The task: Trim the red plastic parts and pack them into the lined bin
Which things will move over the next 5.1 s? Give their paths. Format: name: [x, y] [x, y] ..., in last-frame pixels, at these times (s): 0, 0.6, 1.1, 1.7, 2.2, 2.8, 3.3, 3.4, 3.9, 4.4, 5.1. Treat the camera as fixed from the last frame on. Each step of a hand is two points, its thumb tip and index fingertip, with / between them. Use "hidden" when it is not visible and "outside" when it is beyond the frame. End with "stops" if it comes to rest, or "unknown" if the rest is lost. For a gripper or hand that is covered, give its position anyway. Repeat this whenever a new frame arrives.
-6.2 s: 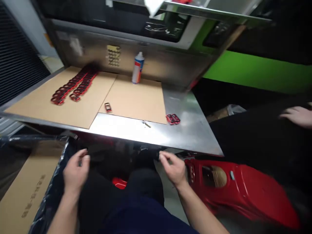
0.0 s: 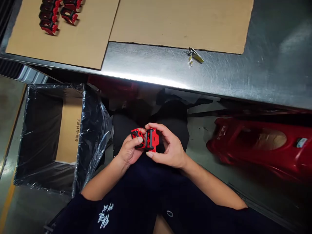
pair of red and black plastic parts: [147, 139] [148, 142] [144, 142] [144, 142] [145, 142] [143, 140] [144, 140] [144, 141] [144, 139] [141, 139] [140, 139]
left hand: [142, 136]/[144, 132] [146, 139]/[145, 139] [143, 145]/[144, 140] [146, 155]/[145, 141] [146, 152]/[144, 132] [143, 150]/[141, 130] [142, 149]/[145, 132] [141, 147]/[146, 133] [144, 147]/[140, 128] [148, 150]/[139, 125] [146, 148]/[138, 127]
right hand: [147, 152]/[148, 124] [145, 155]/[146, 129] [142, 155]/[142, 128] [142, 157]/[142, 129] [143, 152]/[143, 128] [152, 141]/[149, 131] [153, 143]/[147, 144] [151, 145]/[147, 145] [146, 149]/[143, 146] stops

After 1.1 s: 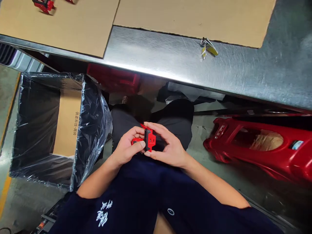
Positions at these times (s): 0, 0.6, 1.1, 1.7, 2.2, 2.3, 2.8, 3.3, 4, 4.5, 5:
pair of red and black plastic parts: [148, 139] [147, 139] [148, 139] [145, 136] [147, 137] [147, 138] [147, 136] [144, 136] [143, 135] [144, 137] [138, 140]
left hand: [146, 142]/[147, 137] [150, 153]/[148, 138] [149, 149]/[147, 128] [146, 147]/[143, 127] [144, 145]/[149, 128] [143, 144]/[150, 130] [146, 144]/[142, 124] [151, 148]/[142, 121] [148, 145]/[141, 123] [148, 146]/[142, 122] [128, 132]/[151, 135]
right hand: [145, 152]/[147, 125] [144, 154]/[146, 125] [145, 149]/[147, 124] [156, 138]/[153, 128] [157, 140]/[150, 141] [156, 142]/[150, 142] [149, 147]/[147, 144] [147, 145]/[145, 144] [147, 147]/[145, 146] [148, 147]/[146, 146] [148, 143]/[148, 138]

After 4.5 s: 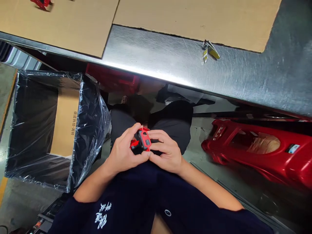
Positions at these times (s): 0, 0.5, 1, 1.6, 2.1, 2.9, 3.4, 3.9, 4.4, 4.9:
pair of red and black plastic parts: [143, 140] [136, 143] [138, 146] [142, 141] [142, 140] [144, 140] [144, 141] [145, 143] stops
left hand: [146, 150]/[141, 125] [127, 135]/[150, 138] [130, 136]/[154, 139] [143, 148]/[143, 125] [142, 147]/[142, 125] [143, 148]/[146, 125] [142, 149]/[145, 125] [144, 154]/[147, 128] [143, 153]/[147, 128] [143, 153]/[149, 130]
right hand: [146, 150]/[145, 149] [146, 147]/[146, 142] [147, 148]/[146, 145] [153, 148]/[147, 144] [149, 147]/[145, 144] [151, 148]/[148, 146] [153, 144]/[148, 143] [152, 144]/[149, 143] [151, 144]/[147, 142] [148, 144]/[148, 143]

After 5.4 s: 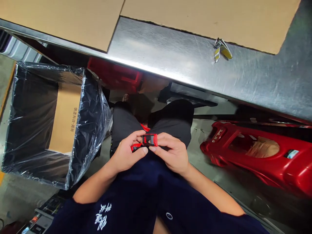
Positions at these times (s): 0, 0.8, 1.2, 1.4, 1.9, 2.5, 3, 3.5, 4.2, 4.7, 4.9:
pair of red and black plastic parts: [148, 140] [147, 142] [146, 143] [147, 143] [148, 143] [146, 142] [147, 146] [147, 147] [151, 150] stops
metal nail clipper with yellow handle: [222, 49] [222, 49] [222, 49] [222, 49] [222, 49] [222, 49] [222, 49] [198, 92] [163, 157] [160, 156] [158, 156]
left hand: [147, 149]/[146, 134] [154, 152]/[144, 128] [148, 149]/[144, 128] [148, 149]/[144, 130] [150, 151]/[135, 131] [147, 150]/[148, 129] [141, 158]/[151, 132] [148, 163]/[149, 129] [151, 158]/[155, 134] [150, 155]/[154, 134] [151, 155]/[154, 134]
right hand: [150, 147]/[148, 145] [151, 145]/[149, 150] [157, 142]/[149, 145] [156, 145]/[152, 138] [151, 147]/[149, 137] [146, 146]/[143, 138] [218, 61]/[241, 47] unknown

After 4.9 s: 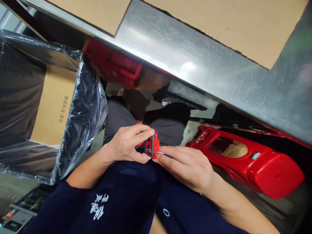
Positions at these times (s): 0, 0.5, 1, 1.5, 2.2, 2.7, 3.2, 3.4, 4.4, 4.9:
pair of red and black plastic parts: [152, 146] [147, 141] [137, 137] [139, 139] [149, 147] [150, 149] stops
metal nail clipper with yellow handle: [161, 153] [158, 147] [197, 105] [231, 66] [236, 67] stops
left hand: [151, 152]/[157, 132] [148, 151]/[148, 129] [144, 152]/[133, 125] [146, 151]/[134, 129] [151, 153]/[149, 146] [152, 157]/[151, 145] [152, 158]/[152, 146] [151, 158]/[151, 147] [151, 159]/[152, 144] [151, 160]/[149, 140]
right hand: [164, 160]/[157, 157] [161, 152]/[160, 152] unknown

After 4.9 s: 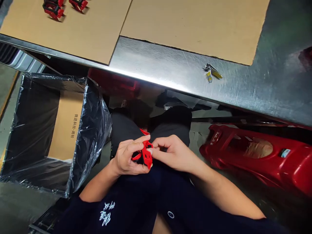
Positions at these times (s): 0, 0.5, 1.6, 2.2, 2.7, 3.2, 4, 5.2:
pair of red and black plastic parts: [146, 154] [141, 144] [140, 140] [77, 113] [97, 101] [97, 101] [136, 126] [149, 146]
left hand: [152, 164]/[144, 144] [149, 159]/[135, 132] [132, 140]/[132, 138] [81, 120]/[81, 112] [97, 103]/[95, 103] [97, 101]/[96, 102] [131, 116]/[133, 115] [151, 158]/[150, 129]
right hand: [147, 147]/[150, 152] [147, 157]/[144, 153] [147, 141]/[145, 137] [140, 124]/[141, 119] unknown

